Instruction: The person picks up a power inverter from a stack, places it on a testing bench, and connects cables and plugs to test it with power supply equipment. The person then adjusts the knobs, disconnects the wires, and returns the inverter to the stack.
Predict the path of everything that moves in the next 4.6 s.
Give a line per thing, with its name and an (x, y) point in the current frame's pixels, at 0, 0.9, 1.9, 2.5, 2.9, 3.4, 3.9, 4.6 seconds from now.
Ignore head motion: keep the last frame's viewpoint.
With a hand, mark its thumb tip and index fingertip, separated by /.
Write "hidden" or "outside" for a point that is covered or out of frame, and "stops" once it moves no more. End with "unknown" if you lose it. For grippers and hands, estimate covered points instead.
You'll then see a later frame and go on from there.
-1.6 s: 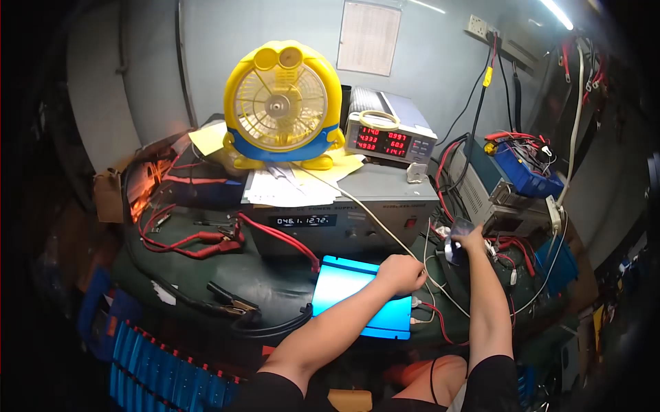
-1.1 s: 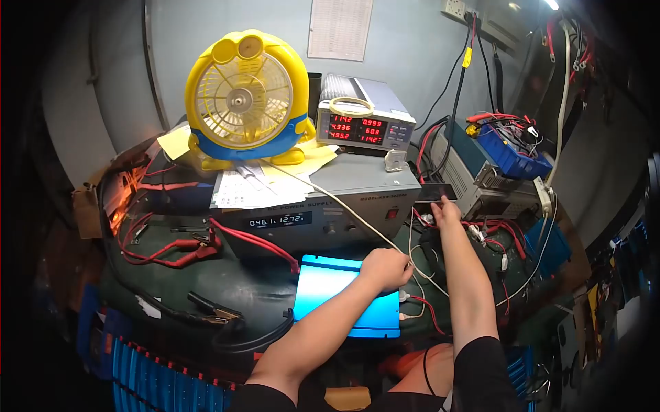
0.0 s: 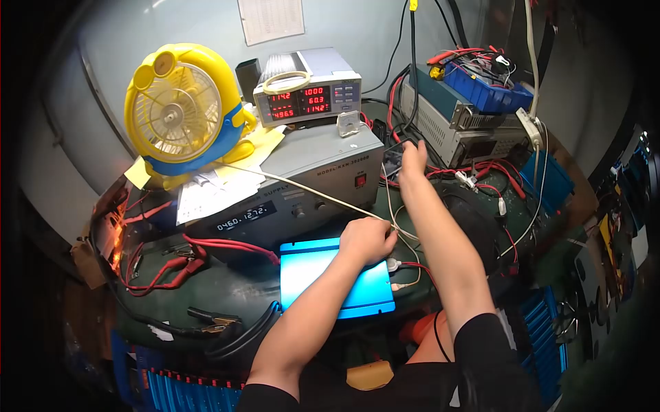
white power plug with red lead: (393, 265) (393, 265) (393, 265) (394, 265) (396, 265) (422, 270) (410, 283) (410, 289)
left hand: (395, 234)/(382, 237) (397, 235)/(385, 237) (408, 238)/(395, 240) (409, 241)/(389, 246) (403, 243)/(386, 249) stops
right hand: (402, 144)/(419, 140) (430, 273)/(423, 267) (417, 284)/(415, 275) (408, 269)/(411, 263) (410, 269)/(410, 264) (439, 271)/(439, 266) (422, 290)/(423, 284) (420, 291)/(422, 286)

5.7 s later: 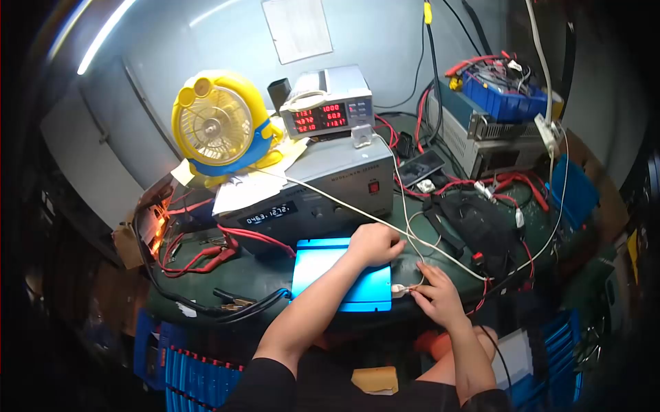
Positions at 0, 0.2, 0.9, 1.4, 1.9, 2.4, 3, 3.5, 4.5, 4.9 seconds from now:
right hand: (415, 295)/(414, 287) (425, 288)/(429, 290) (348, 306)/(353, 305) (347, 306)/(350, 304) (350, 307)/(351, 304) (350, 306)/(349, 303) (349, 305)/(351, 306) (359, 292)/(360, 269) (515, 289)/(516, 246) (520, 277)/(511, 236)

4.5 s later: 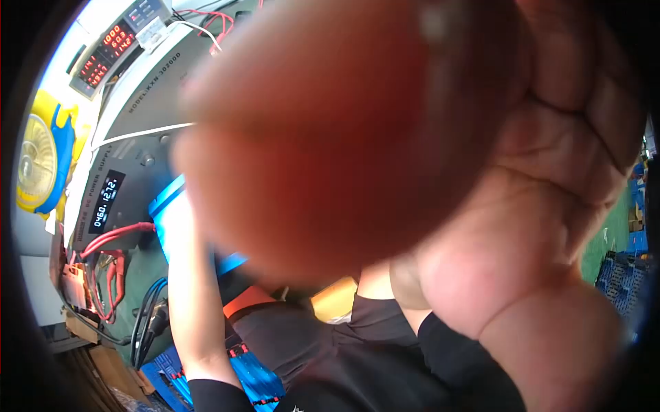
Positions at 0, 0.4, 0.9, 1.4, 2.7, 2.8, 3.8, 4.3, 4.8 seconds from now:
left hand: (262, 137)/(247, 153) (258, 140)/(247, 140) (259, 129)/(246, 144) (262, 130)/(248, 146) (260, 132)/(252, 141) (260, 132)/(251, 141) (255, 135)/(244, 148) (273, 177)/(262, 162) (277, 322)/(266, 314)
right hand: (514, 156)/(473, 42) (522, 120)/(452, 10) unknown

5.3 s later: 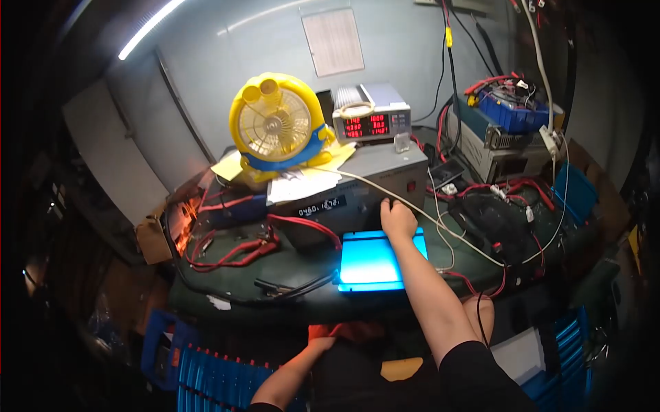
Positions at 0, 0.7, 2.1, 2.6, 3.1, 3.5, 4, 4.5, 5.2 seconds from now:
left hand: (343, 327)/(333, 313) (341, 326)/(334, 315) (339, 337)/(331, 338) (339, 336)/(330, 336) (339, 335)/(331, 333) (339, 333)/(330, 330) (340, 331)/(332, 327) stops

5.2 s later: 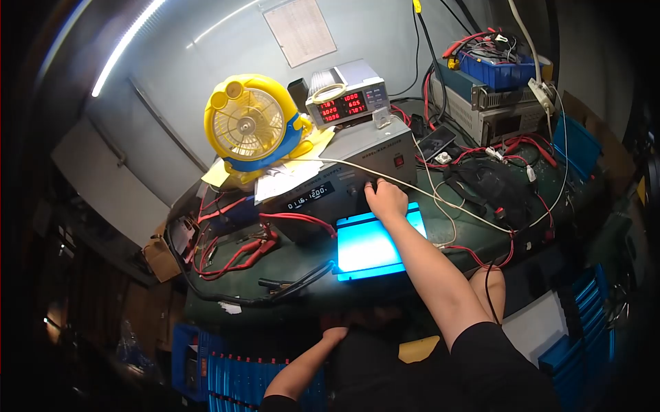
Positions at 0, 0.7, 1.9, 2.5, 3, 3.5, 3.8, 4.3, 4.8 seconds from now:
left hand: (351, 315)/(343, 312) (350, 315)/(342, 309) (350, 315)/(342, 308) (349, 314)/(342, 308) (349, 314)/(342, 308) (339, 318)/(329, 307) (337, 319)/(328, 309) (334, 322)/(327, 320) (333, 325)/(329, 333)

